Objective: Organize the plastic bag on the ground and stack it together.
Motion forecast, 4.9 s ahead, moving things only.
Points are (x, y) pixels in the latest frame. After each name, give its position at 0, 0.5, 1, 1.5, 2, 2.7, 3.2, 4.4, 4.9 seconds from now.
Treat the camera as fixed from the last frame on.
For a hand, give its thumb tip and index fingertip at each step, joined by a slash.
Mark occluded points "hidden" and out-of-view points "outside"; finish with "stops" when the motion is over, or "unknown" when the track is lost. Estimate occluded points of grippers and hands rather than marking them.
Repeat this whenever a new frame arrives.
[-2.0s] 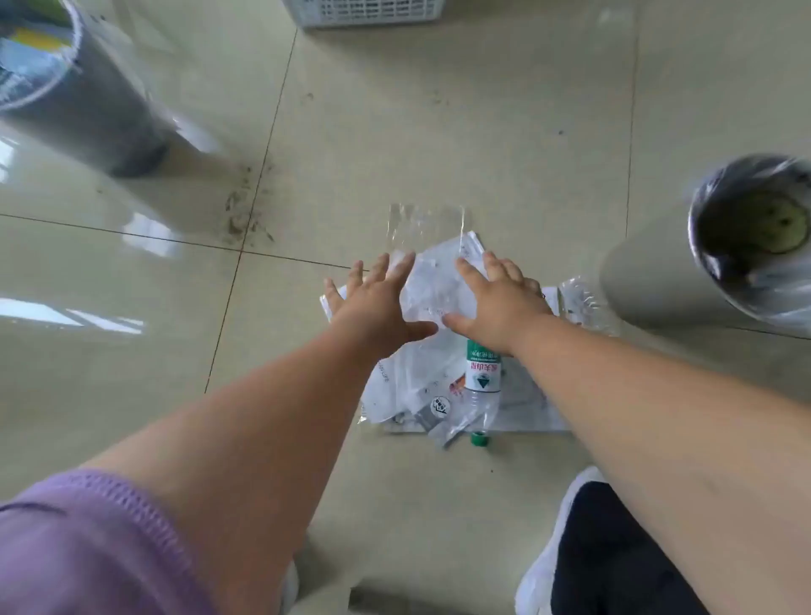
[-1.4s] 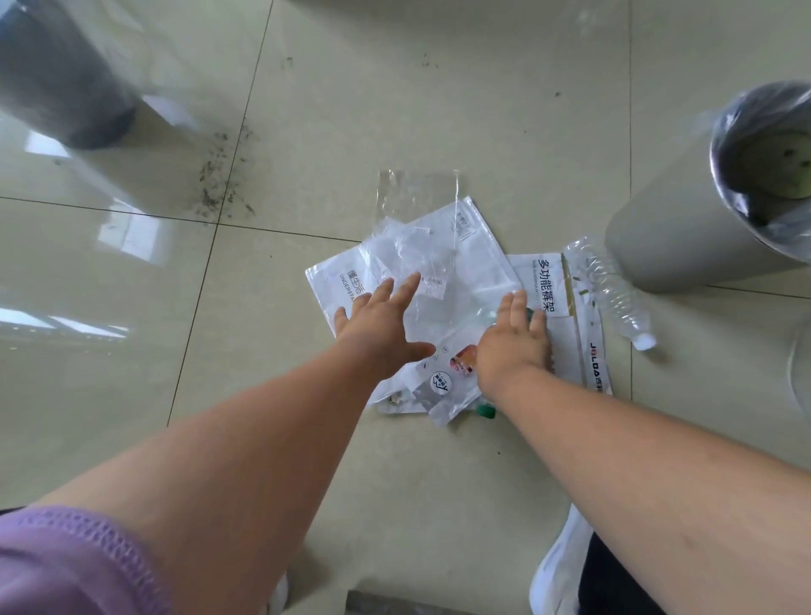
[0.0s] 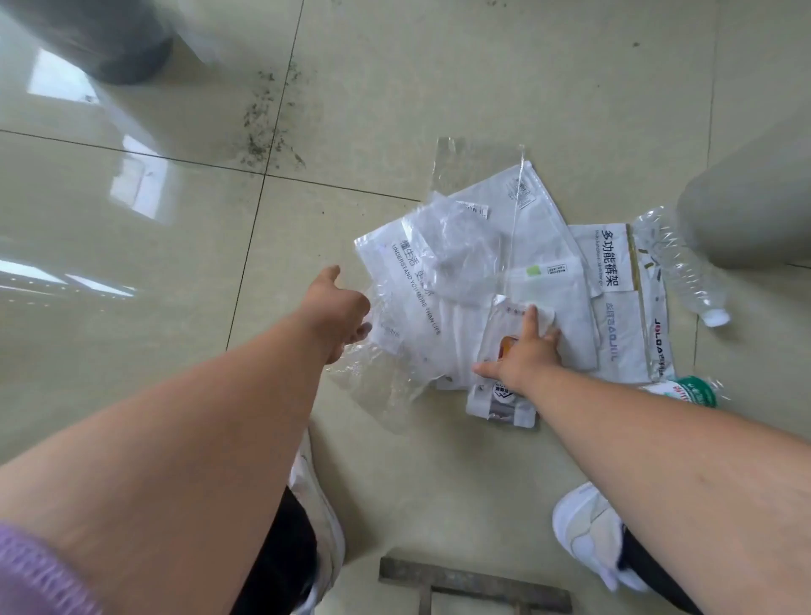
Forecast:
small pouch with orange picture: (509, 361) (525, 333) (518, 280) (560, 238) (388, 278) (364, 299) (365, 282) (365, 276) (369, 307)
clear plastic bag: (378, 368) (410, 245) (454, 234) (405, 215) (402, 260) (383, 281) (390, 267) hidden hidden
small frosted plastic bag: (456, 251) (456, 251) (456, 251) (456, 251) (456, 251) (438, 222) (474, 200) (379, 293) (388, 327)
transparent bag with white sticker: (476, 184) (476, 184) (476, 184) (476, 184) (476, 184) (476, 184) (476, 184) (447, 212) (382, 326)
frosted white bag with small label: (551, 317) (551, 317) (551, 317) (551, 317) (551, 317) (551, 317) (551, 317) (551, 317) (495, 342)
left hand: (354, 314)/(335, 267) (394, 211)/(400, 206) (504, 305)/(509, 302) (375, 261)/(376, 244) (391, 277)/(384, 247) (346, 288)/(346, 253) (351, 280)/(359, 250) (347, 234)/(358, 266) (361, 307)/(358, 256)
right hand: (475, 369)/(538, 306) (522, 311)/(536, 303) (500, 274)/(504, 262) (579, 226)/(585, 236) (458, 255)/(467, 265) (453, 262)/(459, 270) (510, 205)/(508, 228) (464, 239)/(458, 229) (486, 333)/(502, 278)

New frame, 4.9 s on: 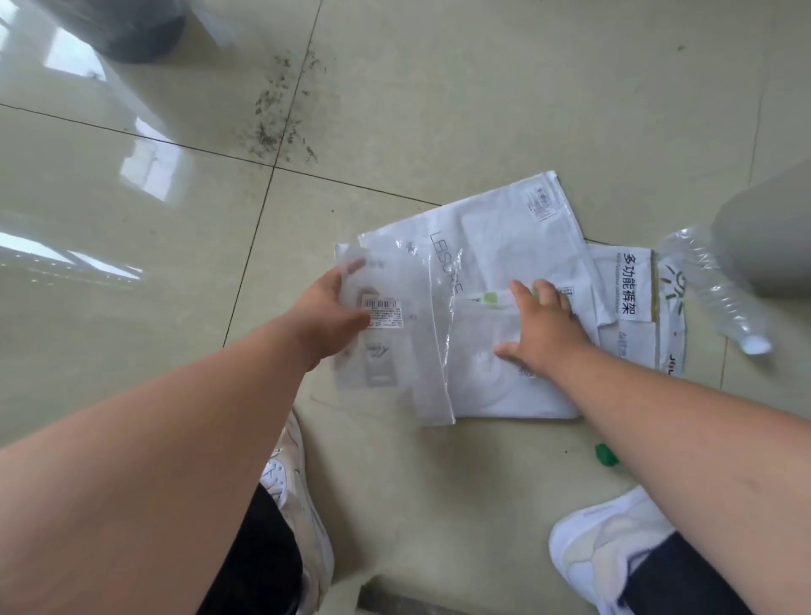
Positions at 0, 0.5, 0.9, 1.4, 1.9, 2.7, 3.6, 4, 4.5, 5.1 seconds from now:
small pouch with orange picture: (374, 323) (389, 316) hidden hidden hidden hidden hidden hidden hidden hidden
transparent bag with white sticker: (387, 336) (407, 316) (386, 312) hidden hidden hidden hidden hidden hidden hidden
frosted white bag with small label: (507, 361) (527, 275) (472, 281) (445, 299) (420, 299) (378, 283) hidden hidden hidden hidden
white pouch with green graphic: hidden (520, 421) (520, 421) (520, 421) (512, 417) (445, 307) (420, 307) (455, 297) (450, 295) (435, 308)
large white zip bag: (494, 254) (494, 254) (494, 254) (494, 254) (494, 254) (494, 254) (493, 224) (544, 340) (518, 289) (463, 308)
large printed white packaging bags: (627, 323) (627, 323) (627, 323) (627, 323) (627, 323) (627, 323) (627, 323) (627, 323) (627, 323) (581, 292)
left hand: (366, 317)/(366, 261) (375, 307)/(388, 278) (390, 258)/(393, 290) (405, 292)/(391, 289) (367, 303)/(361, 238) (397, 279)/(392, 298) (373, 304)/(375, 242) (408, 299)/(384, 257) (408, 303)/(381, 282) (391, 297)/(394, 281)
right hand: (497, 350)/(518, 291) (558, 278)/(558, 290) (507, 273)/(511, 293) (469, 312)/(462, 300) (493, 371)/(541, 330) (481, 265)/(477, 277) (518, 301)/(523, 303) (550, 300)/(541, 280) (527, 279)/(518, 270) (563, 315)/(555, 292)

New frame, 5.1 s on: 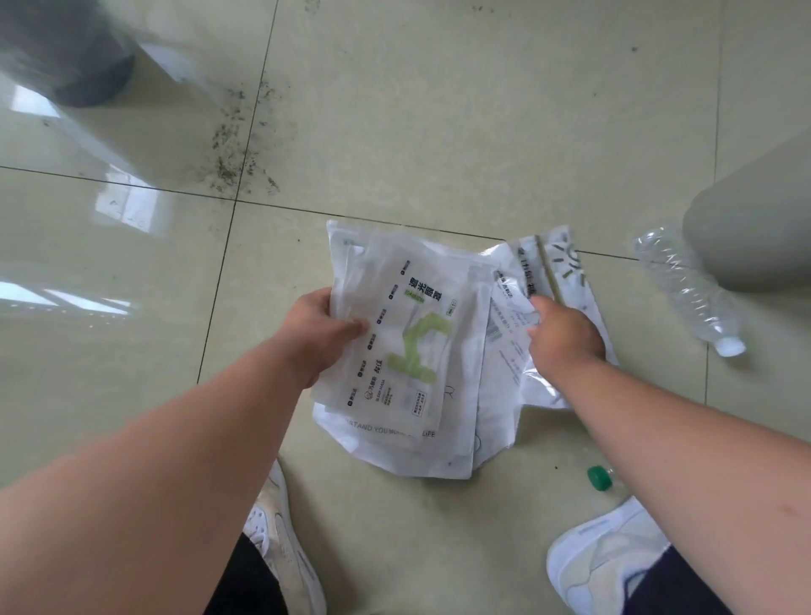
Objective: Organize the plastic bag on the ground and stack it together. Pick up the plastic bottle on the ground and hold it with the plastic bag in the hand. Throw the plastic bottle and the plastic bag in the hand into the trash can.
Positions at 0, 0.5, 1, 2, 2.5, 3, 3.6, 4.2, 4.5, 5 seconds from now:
green-label plastic bottle: (611, 477) (611, 477) (611, 477) (611, 477) (630, 414) (581, 244) (546, 226) (608, 170) hidden hidden
clear bottle with white cap: (689, 290) (689, 290) (689, 290) (689, 290) (689, 290) (689, 290) (660, 249) (628, 164) outside hidden
white pouch with green graphic: (399, 342) (430, 304) (463, 318) (530, 297) hidden hidden hidden hidden hidden hidden
large white zip bag: (405, 361) (424, 328) (459, 330) (533, 373) hidden hidden hidden hidden hidden hidden
large printed white packaging bags: (539, 323) (563, 288) (551, 296) outside outside hidden outside hidden hidden hidden
left hand: (362, 326)/(364, 310) (381, 299)/(386, 285) (425, 293)/(412, 272) (414, 292)/(436, 276) (455, 232)/(490, 247) (555, 275)/(559, 268) (547, 252)/(533, 170) (603, 210)/(539, 111) outside unknown
right hand: (541, 329)/(531, 305) (505, 340)/(564, 308) (561, 320)/(594, 317) (593, 336)/(588, 325) (638, 386)/(726, 378) (579, 208)/(565, 215) (652, 272)/(687, 243) (646, 111)/(644, 128) outside unknown

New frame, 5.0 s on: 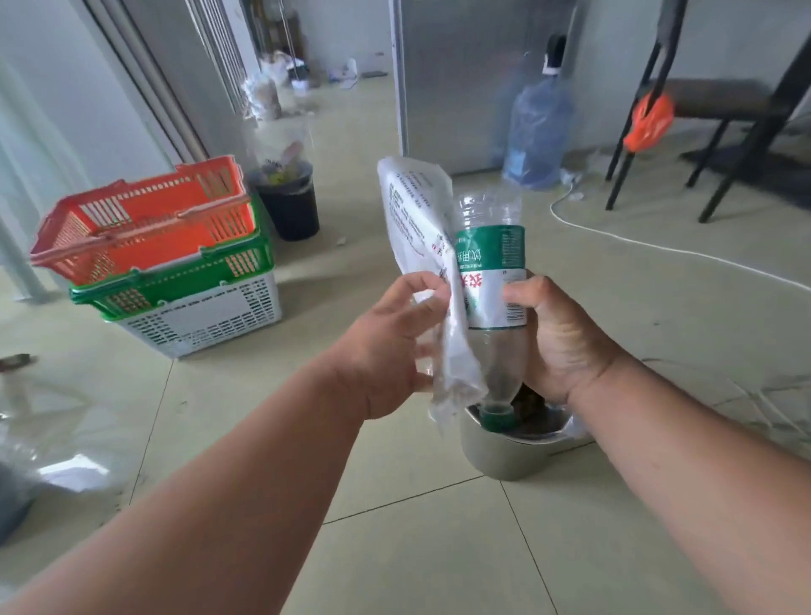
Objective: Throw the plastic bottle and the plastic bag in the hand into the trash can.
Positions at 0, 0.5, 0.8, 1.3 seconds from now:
green-label plastic bottle: (492, 304) (566, 283) (545, 323) (555, 364)
large printed white packaging bags: (431, 279) (511, 257) (505, 289) (522, 343)
left hand: (453, 293)/(448, 291) (546, 319)/(522, 243) (525, 359)/(518, 304) (530, 408)/(524, 359)
right hand: (495, 295)/(448, 288) (545, 296)/(536, 270) (515, 354)/(533, 295) (529, 406)/(540, 345)

